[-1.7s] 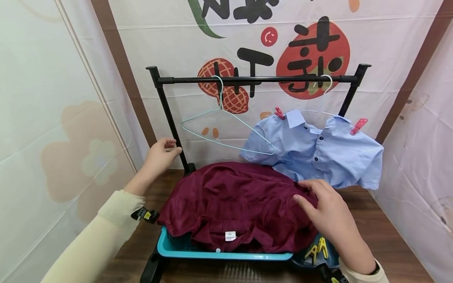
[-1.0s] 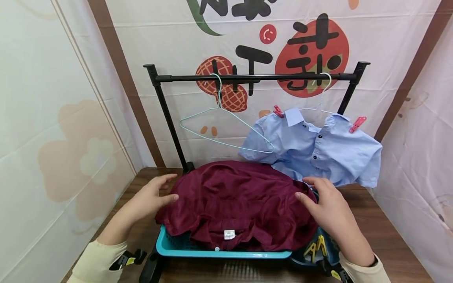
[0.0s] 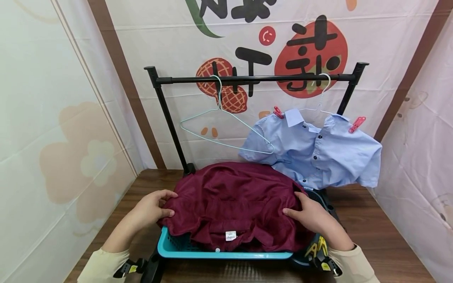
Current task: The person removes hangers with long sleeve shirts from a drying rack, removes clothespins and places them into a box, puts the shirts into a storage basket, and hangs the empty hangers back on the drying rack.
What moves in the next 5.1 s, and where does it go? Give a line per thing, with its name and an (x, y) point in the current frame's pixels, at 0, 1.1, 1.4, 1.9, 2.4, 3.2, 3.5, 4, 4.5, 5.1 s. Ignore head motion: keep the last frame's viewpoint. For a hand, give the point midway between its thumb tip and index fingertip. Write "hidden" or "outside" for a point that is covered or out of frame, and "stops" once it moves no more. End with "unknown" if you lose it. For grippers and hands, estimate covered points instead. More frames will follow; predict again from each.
maroon shirt: (237, 206) (235, 199) (236, 201) (234, 213) (234, 219) (237, 212) (237, 209) (237, 209) (238, 206) (235, 201)
left hand: (168, 205) (174, 182) (195, 178) (217, 207) (214, 218) (223, 195) (213, 168) (207, 178) (206, 177) (199, 171)
right hand: (279, 199) (275, 180) (255, 174) (227, 201) (227, 221) (228, 195) (242, 169) (246, 173) (249, 167) (251, 165)

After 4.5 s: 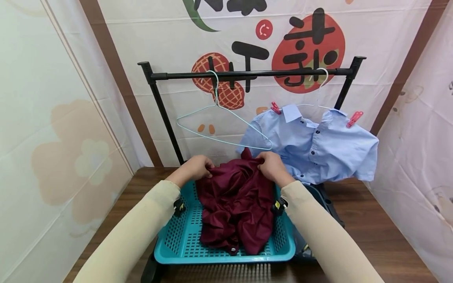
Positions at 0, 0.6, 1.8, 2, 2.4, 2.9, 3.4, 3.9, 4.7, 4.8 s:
maroon shirt: (237, 203) (234, 198) (230, 218) (229, 220) (230, 220) (228, 218) (228, 215) (225, 214) (229, 224) (230, 224)
left hand: (204, 174) (198, 169) (206, 217) (207, 221) (209, 223) (214, 179) (219, 178) (209, 173) (213, 212) (212, 221)
right hand: (247, 163) (250, 162) (235, 213) (235, 217) (235, 219) (233, 207) (236, 232) (238, 235) (228, 211) (232, 220)

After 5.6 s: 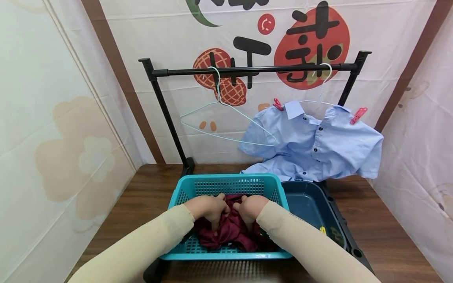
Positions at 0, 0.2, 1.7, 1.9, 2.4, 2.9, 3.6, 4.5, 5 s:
left hand: (213, 227) (214, 226) (208, 204) (204, 199) (192, 182) (176, 156) (163, 130) (159, 112) (159, 113)
right hand: (232, 220) (233, 219) (253, 211) (262, 213) (278, 210) (288, 203) (313, 186) (343, 154) (352, 136)

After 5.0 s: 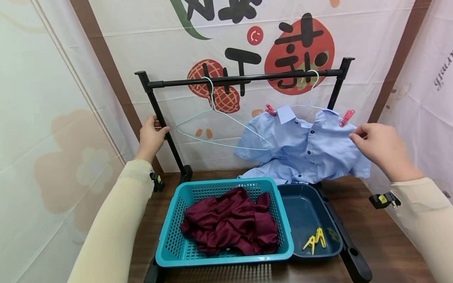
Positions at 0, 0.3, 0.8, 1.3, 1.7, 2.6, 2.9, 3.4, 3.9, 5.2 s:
light blue shirt on white hanger: (306, 145) (306, 145) (305, 145) (304, 146) (307, 142) (306, 145) (304, 153) (296, 166) (292, 170) (260, 160)
red clothespin: (347, 118) (347, 118) (346, 119) (344, 120) (349, 114) (348, 119) (345, 128) (334, 149) (328, 162) (307, 134)
left hand: (155, 122) (157, 124) (158, 126) (158, 126) (158, 127) (159, 127) stops
right hand: (341, 137) (348, 131) (344, 128) (344, 130) (348, 126) (348, 130) (344, 140) (333, 160) (328, 173) (310, 141)

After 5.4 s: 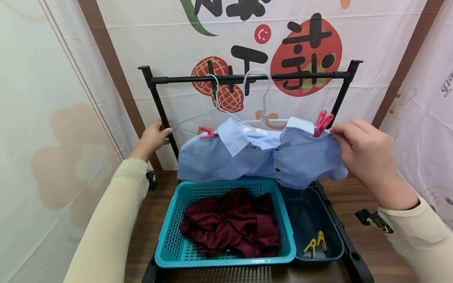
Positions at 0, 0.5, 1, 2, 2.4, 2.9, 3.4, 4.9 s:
light blue shirt on white hanger: (263, 156) (253, 154) (246, 180) (240, 202) (237, 206) stops
red clothespin: (323, 123) (338, 115) (321, 143) (297, 173) (289, 178) stops
left hand: (163, 128) (162, 129) (163, 130) (163, 131) (163, 131) (163, 132) (161, 134) (173, 187)
right hand: (323, 130) (336, 126) (318, 154) (296, 185) (288, 189) stops

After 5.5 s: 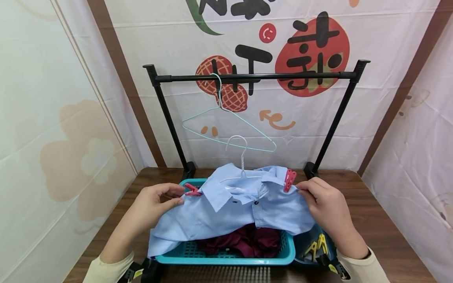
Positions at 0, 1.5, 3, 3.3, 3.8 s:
light blue shirt on white hanger: (236, 209) (235, 209) (235, 202) stops
red clothespin: (290, 180) (292, 195) (318, 187) (321, 194) (314, 220)
left hand: (175, 196) (175, 198) (166, 192) stops
right hand: (288, 190) (281, 187) (309, 180) (308, 188) (310, 185)

